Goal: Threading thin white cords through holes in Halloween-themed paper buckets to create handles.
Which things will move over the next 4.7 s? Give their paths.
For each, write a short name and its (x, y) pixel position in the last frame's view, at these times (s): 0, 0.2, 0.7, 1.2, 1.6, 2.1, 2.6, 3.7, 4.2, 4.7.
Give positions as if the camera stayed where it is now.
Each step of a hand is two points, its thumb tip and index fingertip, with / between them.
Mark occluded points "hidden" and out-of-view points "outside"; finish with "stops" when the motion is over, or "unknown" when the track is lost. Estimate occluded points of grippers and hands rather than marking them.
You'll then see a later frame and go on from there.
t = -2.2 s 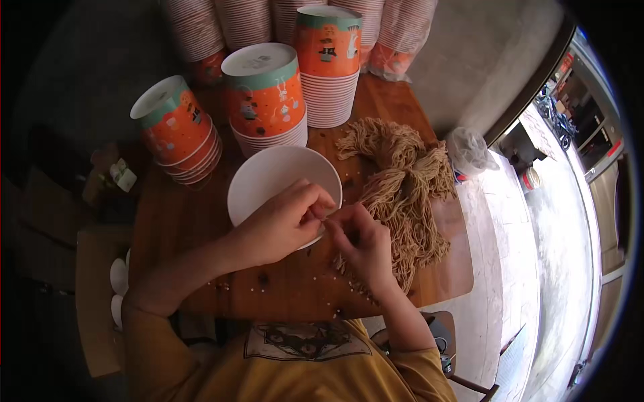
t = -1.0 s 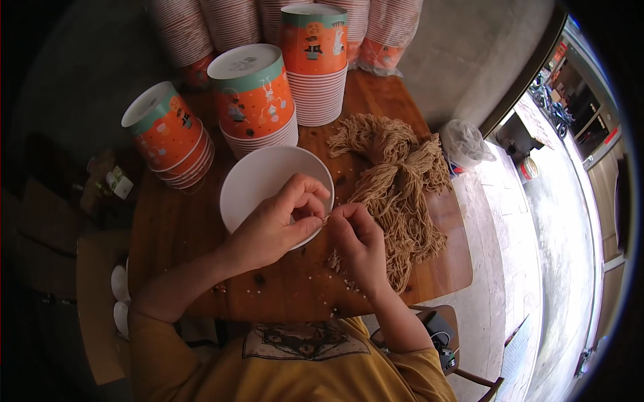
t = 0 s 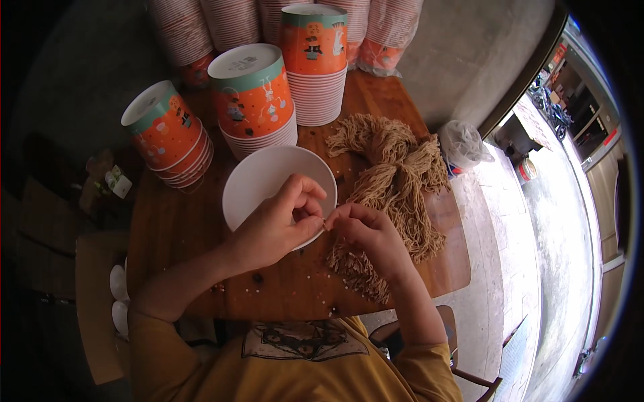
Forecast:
orange Halloween paper bucket: (279, 193) (280, 192) (279, 192) (279, 192) (279, 192) (278, 192) (280, 193) (292, 194) stops
thin beige cord: (325, 223) (326, 222) (319, 227) (324, 229) (321, 225) (321, 229) (323, 231) (325, 233) (286, 207) (295, 191)
left hand: (318, 222)/(317, 197) (317, 224)/(320, 199) (307, 227)/(312, 207) (307, 228)/(310, 222) (314, 230)/(311, 226) (312, 224)/(306, 223) (304, 218)/(301, 215) (273, 251)/(280, 243) (280, 224)/(277, 219) (267, 234)/(261, 227)
right hand: (336, 221)/(331, 227) (334, 225)/(329, 223) (331, 227)/(332, 224) (333, 235)/(336, 221) (328, 234)/(333, 222) (326, 238)/(333, 230) (323, 248)/(331, 237) (355, 225)/(355, 219) (295, 203)/(299, 194) (305, 182)/(313, 180)

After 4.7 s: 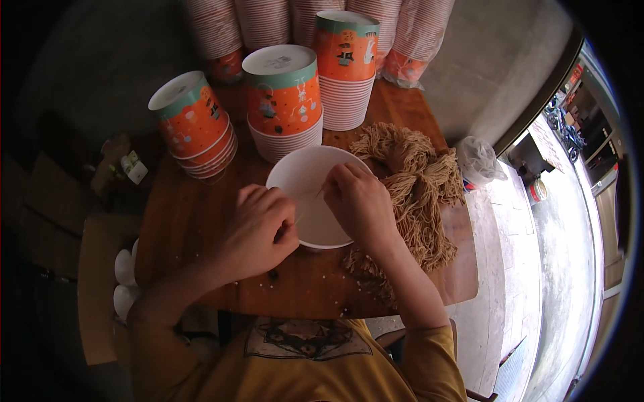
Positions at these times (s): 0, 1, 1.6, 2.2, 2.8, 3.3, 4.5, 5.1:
orange Halloween paper bucket: (316, 196) (295, 202) (298, 199) (298, 200) (296, 198) (313, 188) stops
thin beige cord: (321, 191) (333, 180) (343, 180) (348, 189) (349, 179) (354, 196) (359, 198) (361, 200)
left hand: (290, 230)/(286, 222) (246, 185)/(251, 180) (345, 242)/(353, 247) (312, 231)/(302, 239) (305, 249)/(305, 237) (311, 220)/(319, 208) (319, 226)/(332, 201) (322, 226)/(337, 205)
right hand: (331, 183)/(339, 182) (389, 186)/(384, 191) (379, 174)/(361, 173) (369, 206)/(368, 185) (356, 229)/(354, 227) (335, 239)/(335, 226) (332, 224)/(334, 226) (335, 228)/(339, 234)

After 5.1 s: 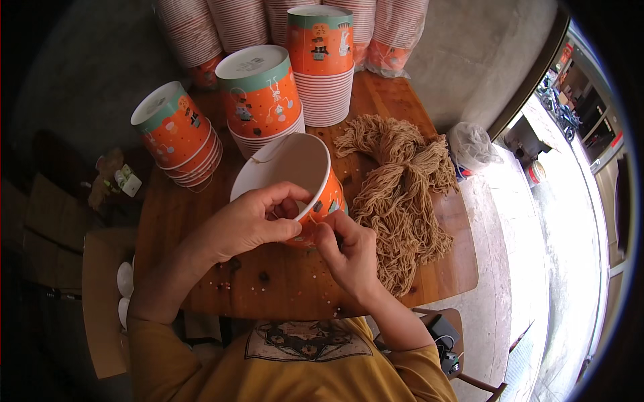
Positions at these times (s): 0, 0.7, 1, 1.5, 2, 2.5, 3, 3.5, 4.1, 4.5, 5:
orange Halloween paper bucket: (292, 187) (286, 190) (292, 188) (299, 193) (303, 196) (302, 202) (306, 200) (308, 199) stops
thin beige cord: (342, 197) (337, 198) (349, 188) (356, 201) (349, 200) (343, 181) (335, 187) (301, 186) (357, 214) (359, 220) (362, 217)
left hand: (302, 227)/(317, 204) (314, 225)/(313, 223) (308, 210)/(309, 206) (332, 215)/(335, 213) (338, 229)/(340, 228) (350, 237)/(355, 232) (351, 229)/(352, 230) (350, 219)/(355, 217) (349, 230)/(358, 211) (354, 232)/(361, 207) (355, 232)/(350, 227)
right hand: (318, 227)/(323, 233) (320, 230)/(328, 231) (347, 227)/(353, 223) (357, 237)/(360, 231) (353, 228)/(358, 219) (345, 210)/(351, 202) (363, 231)/(368, 217) (349, 243)/(350, 234) (364, 233)/(366, 218) (360, 230)/(366, 223) (365, 231)/(366, 228)

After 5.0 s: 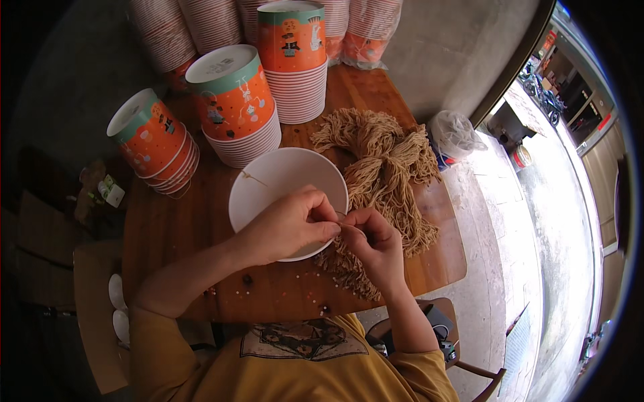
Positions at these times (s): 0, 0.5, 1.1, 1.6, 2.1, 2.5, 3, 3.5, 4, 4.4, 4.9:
left hand: (334, 230)/(329, 225) (323, 222)/(329, 209) (329, 227)/(327, 220) (324, 229)/(327, 224) (322, 226)/(325, 221) (323, 226)/(325, 219) (328, 231)/(330, 222) (336, 227)/(341, 210) (337, 228)/(338, 210) (336, 235)/(341, 215) (320, 231)/(325, 225)
right hand: (345, 228)/(345, 225) (349, 226)/(347, 225) (339, 234)/(345, 227) (337, 234)/(344, 230) (335, 237)/(343, 233) (333, 238)/(342, 233) (335, 238)/(343, 232) (343, 230)/(346, 226) stops

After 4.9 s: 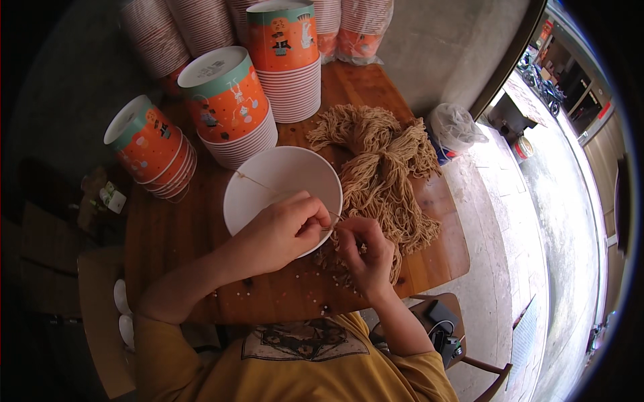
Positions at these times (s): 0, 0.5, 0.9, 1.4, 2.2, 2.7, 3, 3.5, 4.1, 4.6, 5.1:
orange Halloween paper bucket: (282, 199) (280, 198) (280, 199) (280, 199) (276, 194) (270, 195) (256, 204) (252, 196) stops
thin beige cord: (334, 218) (332, 222) (331, 223) (330, 218) (321, 223) (323, 194) (283, 217) (273, 207) (287, 185) stops
left hand: (317, 230)/(321, 224) (308, 225)/(313, 225) (310, 225)/(315, 227) (315, 226)/(317, 223) (306, 221)/(304, 218) (282, 259)/(281, 246) (259, 255)/(258, 248) (270, 235)/(261, 234) (265, 240)/(265, 235) (264, 235)/(262, 232) (269, 247)/(264, 239)
right hand: (340, 231)/(345, 224) (339, 234)/(342, 227) (344, 233)/(346, 228) (337, 237)/(337, 222) (327, 245)/(329, 235) (350, 222)/(350, 211) (295, 206)/(294, 200) (288, 200)/(285, 192) (302, 182)/(298, 174) stops

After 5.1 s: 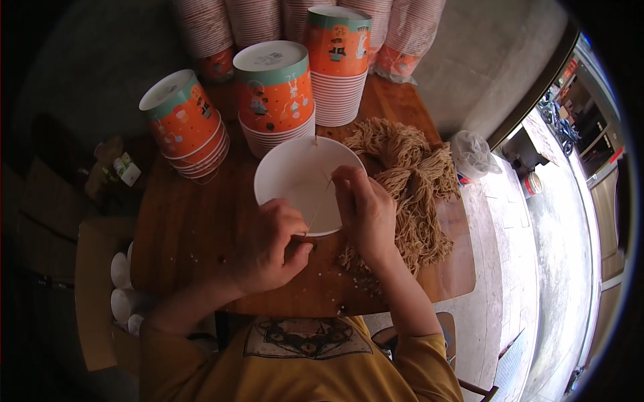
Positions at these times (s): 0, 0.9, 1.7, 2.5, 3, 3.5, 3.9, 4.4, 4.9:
orange Halloween paper bucket: (308, 187) (275, 238) (171, 91) (189, 103) stops
orange Halloween paper bucket: (274, 87) (274, 87) (274, 87) (274, 83) (296, 72) (275, 188) (274, 183) stops
thin beige cord: (328, 185) (329, 217) (221, 93) hidden hidden hidden hidden hidden hidden
thin beige cord: hidden hidden hidden hidden hidden hidden (329, 224) (335, 250) (341, 227)
left hand: (304, 240)/(304, 231) (237, 228)/(237, 220) (141, 167)/(140, 156) (213, 150)/(201, 132) (210, 89)/(225, 63) (281, 209)/(279, 191) (281, 223)/(282, 209) (298, 255)/(309, 246) (311, 233)/(310, 225)
right hand: (341, 183)/(341, 176) (338, 237)/(337, 222) (218, 98)/(214, 110) (294, 65)/(296, 53) (399, 122)/(403, 106) (361, 192)/(362, 190) (347, 207)/(344, 203) (339, 227)/(337, 221) (322, 239)/(327, 198)

